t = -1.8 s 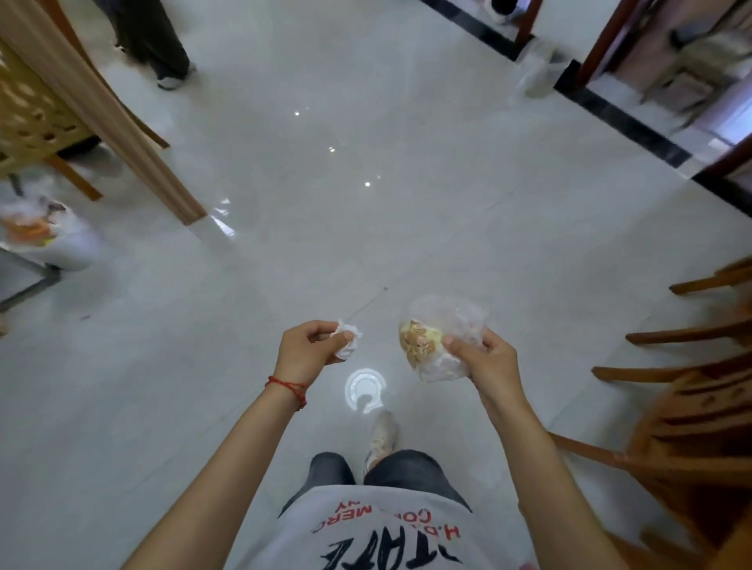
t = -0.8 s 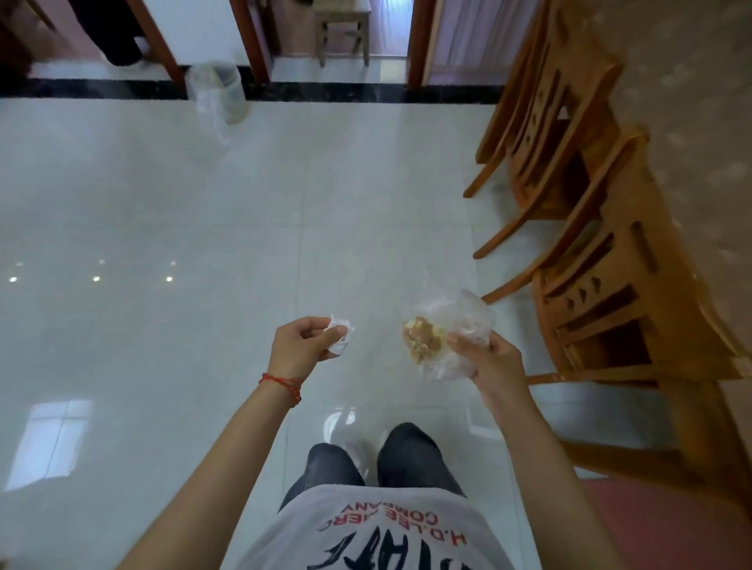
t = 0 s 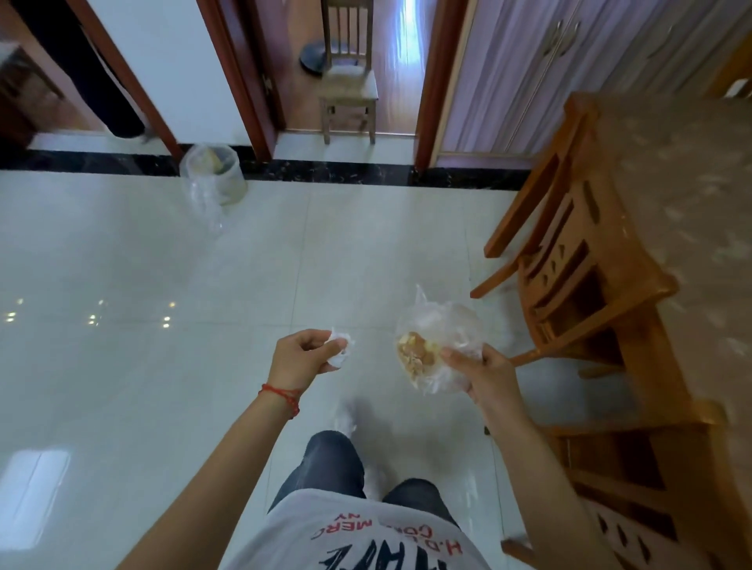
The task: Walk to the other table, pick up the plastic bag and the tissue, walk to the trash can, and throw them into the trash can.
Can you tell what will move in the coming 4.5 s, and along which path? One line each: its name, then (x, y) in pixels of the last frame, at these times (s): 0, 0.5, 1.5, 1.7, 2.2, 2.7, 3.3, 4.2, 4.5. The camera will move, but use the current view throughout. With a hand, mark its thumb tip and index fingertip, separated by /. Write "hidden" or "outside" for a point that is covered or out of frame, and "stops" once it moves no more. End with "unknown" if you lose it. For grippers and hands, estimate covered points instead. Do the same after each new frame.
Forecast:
clear plastic bag with food scraps: (437, 344) (416, 176) (467, 33) (468, 21) outside outside outside outside outside
crumpled white tissue: (340, 349) (350, 175) (418, 37) (423, 19) outside (490, 1) (587, 5) outside outside
left hand: (344, 340)/(339, 336) (354, 171)/(352, 167) (421, 33)/(420, 31) (427, 16)/(427, 14) outside outside/(494, 1) (592, 2)/(593, 4) outside outside
right hand: (439, 350)/(449, 353) (418, 184)/(424, 185) (464, 43)/(468, 50) (467, 34)/(471, 39) (470, 6)/(471, 18) (515, 14)/(516, 17) (616, 14)/(616, 22) outside outside

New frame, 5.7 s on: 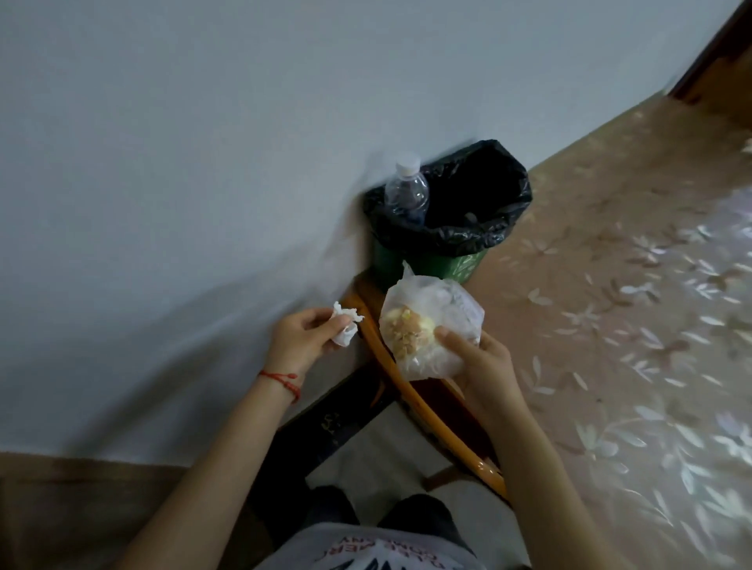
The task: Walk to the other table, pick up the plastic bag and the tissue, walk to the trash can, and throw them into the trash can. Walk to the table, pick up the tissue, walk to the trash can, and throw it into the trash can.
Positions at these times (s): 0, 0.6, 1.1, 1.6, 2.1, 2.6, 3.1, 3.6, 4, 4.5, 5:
clear plastic bag with food scraps: (429, 324) (489, 243) (483, 176) (456, 216) (456, 216) (456, 216) (456, 216) (456, 216) (456, 216) hidden hidden
crumpled white tissue: (345, 323) (396, 281) (394, 279) (397, 285) (430, 268) (462, 191) (463, 223) (463, 223) hidden hidden hidden
left hand: (346, 316)/(347, 316) (400, 271)/(397, 269) (398, 269)/(396, 267) (402, 276)/(400, 274) (435, 260)/(432, 258) (474, 177)/(465, 186) (450, 215)/(446, 214) (439, 318)/(435, 288) (482, 357)/(481, 321) (626, 456)/(632, 413) outside
right hand: (437, 330)/(441, 320) (495, 250)/(499, 243) (481, 175)/(489, 191) (474, 228)/(490, 212) (467, 329)/(482, 305) (470, 329)/(483, 304) (470, 329)/(483, 307) (475, 351)/(489, 326) (525, 394)/(549, 371) (685, 534)/(719, 520) outside

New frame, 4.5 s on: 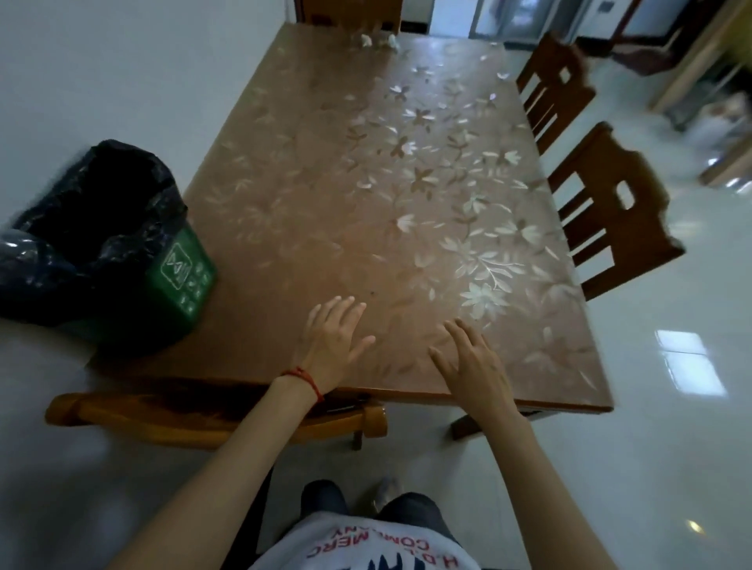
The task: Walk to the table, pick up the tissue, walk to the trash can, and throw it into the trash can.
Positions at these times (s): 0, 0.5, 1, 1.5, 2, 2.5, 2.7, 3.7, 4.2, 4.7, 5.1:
left hand: (371, 330)/(362, 296) (506, 364)/(501, 337) (601, 462)/(594, 439) outside outside outside outside outside outside (741, 137)/(712, 141) (722, 79)/(688, 95)
right hand: (428, 349)/(444, 320) (558, 414)/(585, 403) (646, 556)/outside outside outside outside outside outside outside outside outside/(746, 82)

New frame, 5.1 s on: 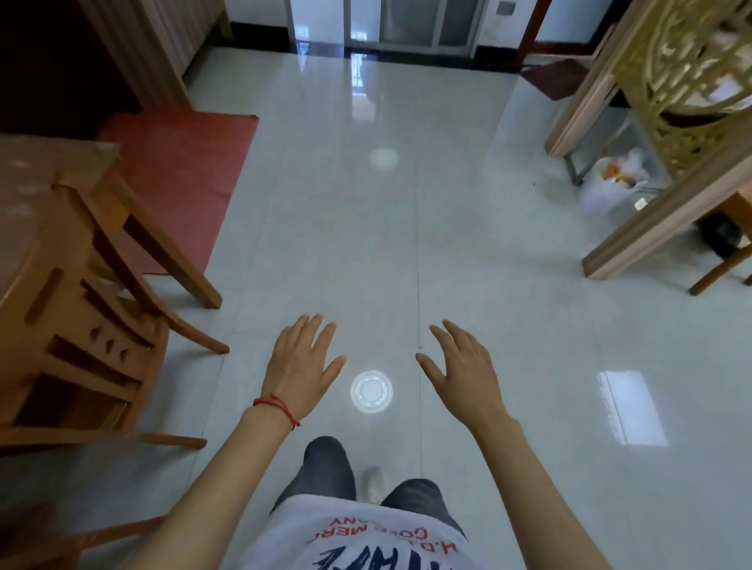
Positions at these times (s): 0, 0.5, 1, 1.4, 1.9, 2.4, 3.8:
left hand: (344, 343)/(325, 340) (323, 201)/(312, 200) (311, 132)/(300, 138) (297, 76)/(287, 100) (227, 65)/(221, 97) (130, 48)/(129, 79) outside
right hand: (421, 353)/(433, 324) (376, 194)/(387, 182) (356, 120)/(363, 113) (336, 64)/(339, 63) (259, 55)/(262, 63) (163, 36)/(168, 47) outside

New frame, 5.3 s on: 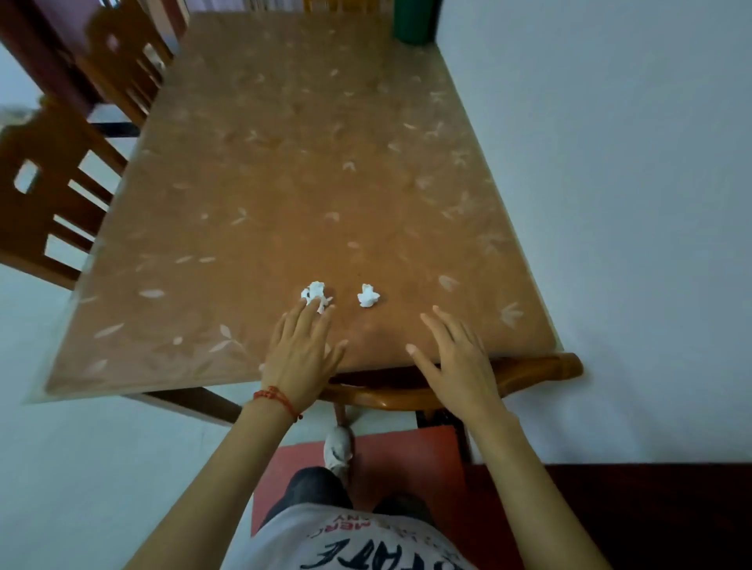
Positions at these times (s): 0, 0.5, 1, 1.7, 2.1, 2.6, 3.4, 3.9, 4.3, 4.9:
larger crumpled white tissue: (316, 295) (316, 295) (322, 298) (313, 302) (307, 308) (301, 313) (183, 359) outside outside outside
smaller crumpled white tissue: (368, 295) (368, 295) (368, 295) (368, 295) (368, 293) (363, 292) (239, 296) (4, 459) outside outside
left hand: (344, 340)/(329, 318) (316, 291)/(304, 277) (331, 293)/(314, 292) (314, 299)/(312, 296) (310, 306)/(304, 301) (303, 309)/(297, 308) (182, 353)/(173, 350) outside outside outside
right hand: (409, 343)/(421, 310) (371, 295)/(384, 271) (383, 292)/(395, 273) (368, 287)/(378, 271) (363, 297)/(365, 285) (358, 295)/(356, 287) (234, 303)/(228, 288) outside outside outside

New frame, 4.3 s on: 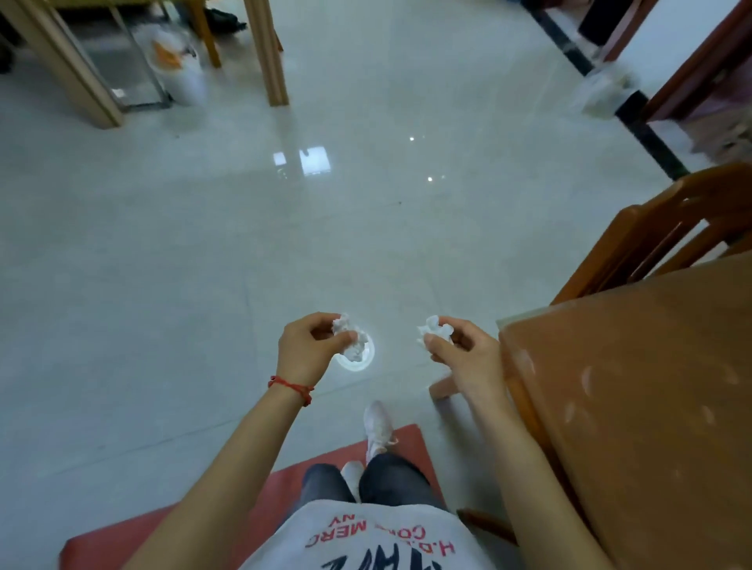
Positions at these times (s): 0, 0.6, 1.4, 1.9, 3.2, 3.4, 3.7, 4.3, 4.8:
larger crumpled white tissue: (349, 337) (330, 191) (342, 64) (435, 53) (636, 27) (670, 30) (736, 21) outside outside
smaller crumpled white tissue: (435, 333) (397, 176) (389, 71) (483, 67) (659, 57) (703, 51) outside outside outside
left hand: (352, 334)/(347, 321) (332, 189)/(326, 180) (344, 63)/(341, 57) (438, 54)/(439, 48) (636, 32)/(642, 26) (672, 32)/(675, 29) (738, 23)/(740, 22) outside outside
right hand: (425, 335)/(430, 320) (391, 179)/(392, 168) (384, 71)/(390, 68) (478, 68)/(485, 64) (656, 54)/(662, 56) (697, 52)/(707, 47) outside outside outside

